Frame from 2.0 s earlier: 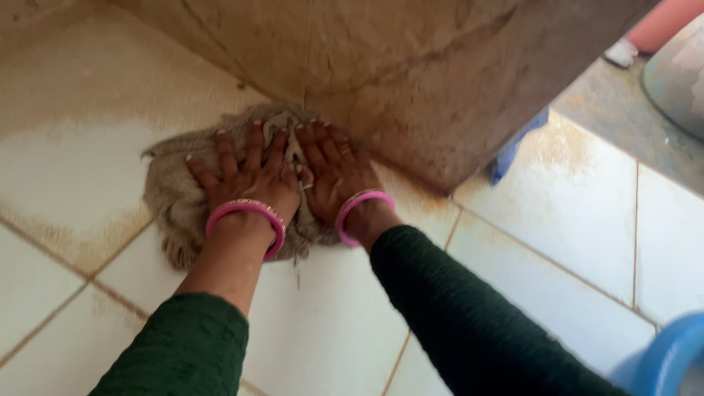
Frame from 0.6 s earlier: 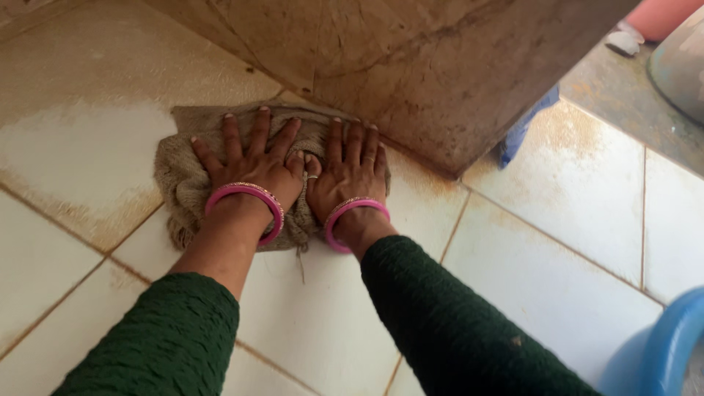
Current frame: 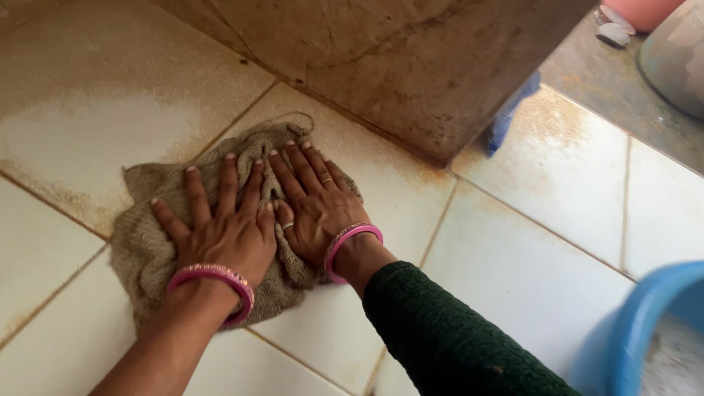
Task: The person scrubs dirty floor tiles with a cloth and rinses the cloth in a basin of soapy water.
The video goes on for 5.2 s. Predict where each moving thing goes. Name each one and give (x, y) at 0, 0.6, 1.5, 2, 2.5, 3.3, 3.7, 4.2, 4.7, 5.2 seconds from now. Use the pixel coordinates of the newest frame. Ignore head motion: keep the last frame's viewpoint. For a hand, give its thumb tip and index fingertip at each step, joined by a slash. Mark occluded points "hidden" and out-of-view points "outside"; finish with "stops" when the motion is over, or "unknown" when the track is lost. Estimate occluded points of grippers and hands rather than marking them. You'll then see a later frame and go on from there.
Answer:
brown burlap cleaning cloth: (231, 225) (224, 137) (198, 230) (185, 140) (168, 221) (155, 183) (149, 172) (153, 245) (184, 198) (217, 194)
left hand: (265, 205)/(255, 158) (248, 116)/(240, 82) (222, 203)/(214, 159) (204, 113)/(196, 79) (194, 194)/(174, 152) (171, 152)/(166, 114) (168, 148)/(158, 109) (182, 221)/(164, 172) (224, 159)/(199, 123) (261, 170)/(239, 132)
right hand: (278, 202)/(278, 153) (263, 114)/(274, 78) (239, 193)/(250, 141) (222, 111)/(236, 73) (209, 190)/(217, 143) (190, 148)/(203, 104) (187, 152)/(189, 111) (202, 220)/(198, 168) (231, 159)/(222, 112) (271, 163)/(261, 115)

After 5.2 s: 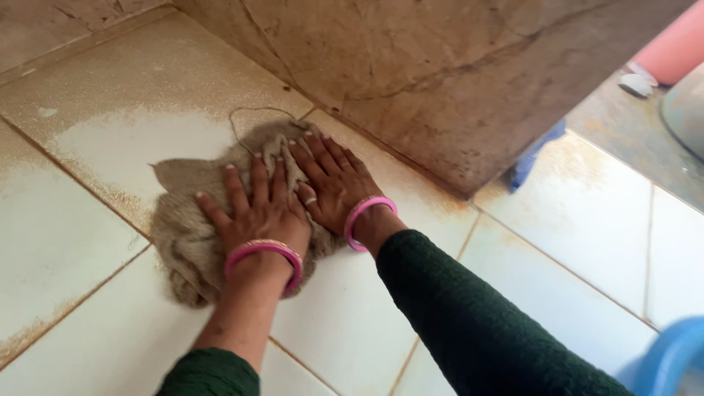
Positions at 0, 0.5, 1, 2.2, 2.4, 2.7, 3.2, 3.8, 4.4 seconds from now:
brown burlap cleaning cloth: (251, 211) (288, 242) (306, 202) (332, 235) (342, 219) (344, 216) (331, 268) (305, 193) (271, 288)
left hand: (293, 193)/(275, 157) (328, 231)/(324, 182) (343, 189)/(329, 151) (372, 223)/(358, 175) (380, 206)/(364, 164) (380, 211)/(369, 169) (358, 257)/(359, 213) (332, 173)/(330, 139) (303, 279)/(294, 222)
right hand: (301, 186)/(295, 142) (341, 219)/(360, 167) (354, 187)/(344, 139) (382, 229)/(373, 174) (387, 210)/(380, 159) (388, 213)/(396, 157) (366, 261)/(388, 202) (341, 185)/(353, 138) (317, 273)/(313, 209)

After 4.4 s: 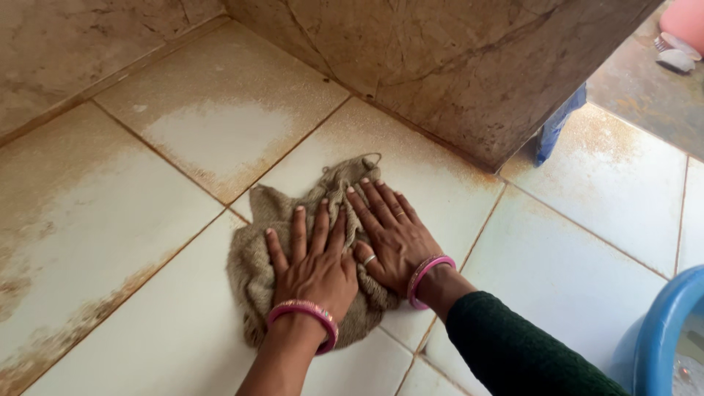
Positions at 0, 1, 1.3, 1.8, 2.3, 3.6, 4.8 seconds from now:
brown burlap cleaning cloth: (319, 257) (266, 239) (253, 272) (239, 199) (223, 249) (164, 258) (147, 226)
left hand: (347, 249)/(338, 200) (290, 228)/(283, 185) (284, 258)/(270, 212) (254, 178)/(252, 147) (245, 236)/(234, 198) (179, 237)/(164, 199) (164, 203)/(151, 172)
right hand: (359, 245)/(354, 189) (304, 224)/(302, 178) (294, 251)/(287, 202) (267, 173)/(274, 137) (256, 225)/(254, 184) (196, 239)/(188, 196) (182, 207)/(181, 166)

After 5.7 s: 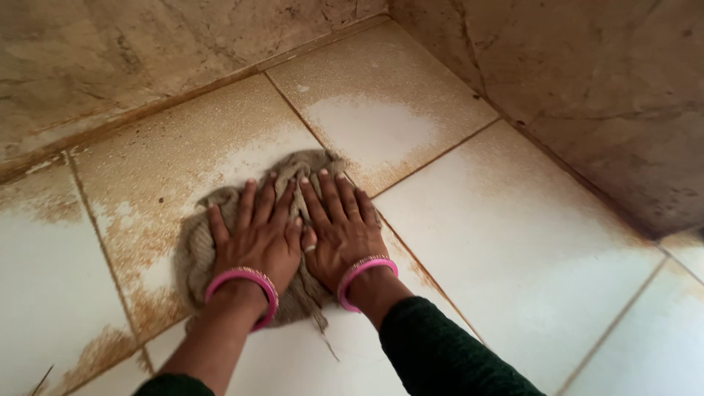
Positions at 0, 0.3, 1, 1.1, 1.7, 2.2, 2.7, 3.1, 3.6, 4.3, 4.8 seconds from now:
brown burlap cleaning cloth: (277, 240) (274, 198) (270, 267) (276, 285) (295, 231) (304, 273) (308, 256) (306, 224) (318, 311) (308, 245) (270, 323)
left hand: (294, 219)/(287, 178) (291, 176)/(285, 144) (291, 249)/(278, 204) (301, 266)/(285, 219) (312, 209)/(300, 174) (331, 253)/(311, 213) (330, 241)/(325, 202) (328, 204)/(325, 167) (347, 290)/(328, 241) (326, 225)/(318, 188) (286, 307)/(276, 256)
right hand: (309, 225)/(308, 177) (304, 183)/(308, 143) (305, 253)/(307, 204) (312, 267)/(313, 217) (327, 212)/(327, 173) (343, 255)/(348, 207) (346, 249)/(348, 200) (338, 214)/(348, 171) (359, 295)/(364, 241) (340, 228)/(344, 185) (301, 310)/(304, 255)

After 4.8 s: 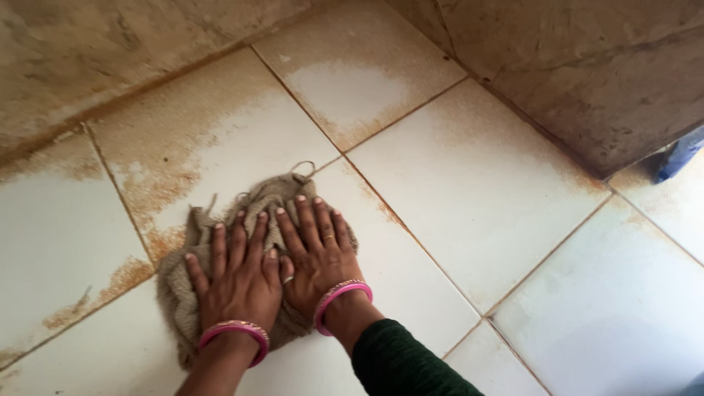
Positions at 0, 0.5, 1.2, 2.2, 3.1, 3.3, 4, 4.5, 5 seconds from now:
brown burlap cleaning cloth: (255, 266) (245, 213) (184, 280) (109, 363) outside outside outside outside outside
left hand: (269, 252)/(259, 209) (257, 199)/(244, 161) (195, 261)/(175, 228) (124, 341)/(93, 301) outside outside outside outside outside
right hand: (282, 254)/(284, 206) (268, 197)/(264, 156) (204, 254)/(201, 204) (138, 329)/(127, 269) (11, 335)/outside outside outside outside outside

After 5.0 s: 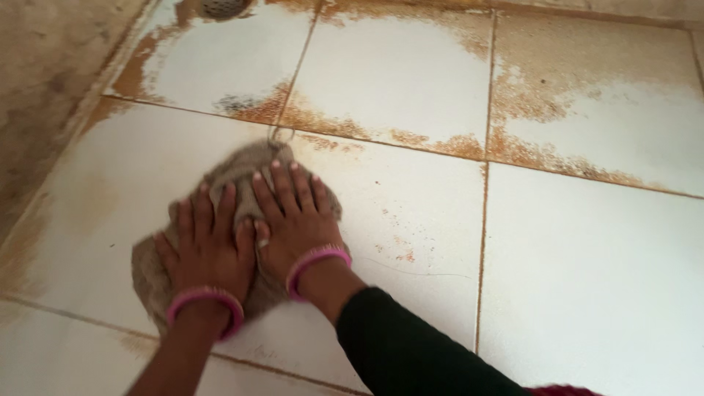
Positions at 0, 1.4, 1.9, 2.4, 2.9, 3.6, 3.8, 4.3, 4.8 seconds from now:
brown burlap cleaning cloth: (233, 240) (191, 268) (137, 244) (108, 245) (113, 343) (93, 252) (104, 251) (30, 358) (25, 341)
left hand: (247, 225)/(227, 187) (205, 255)/(190, 210) (142, 221)/(130, 174) (121, 225)/(99, 185) (123, 323)/(105, 270) (86, 234)/(71, 190) (97, 233)/(84, 191) (42, 342)/(14, 295) (44, 302)/(22, 254)
right hand: (257, 221)/(258, 172) (214, 253)/(211, 201) (163, 218)/(156, 166) (133, 221)/(137, 173) (141, 319)/(143, 256) (111, 226)/(108, 178) (113, 227)/(115, 179) (47, 337)/(45, 272) (51, 305)/(35, 250)

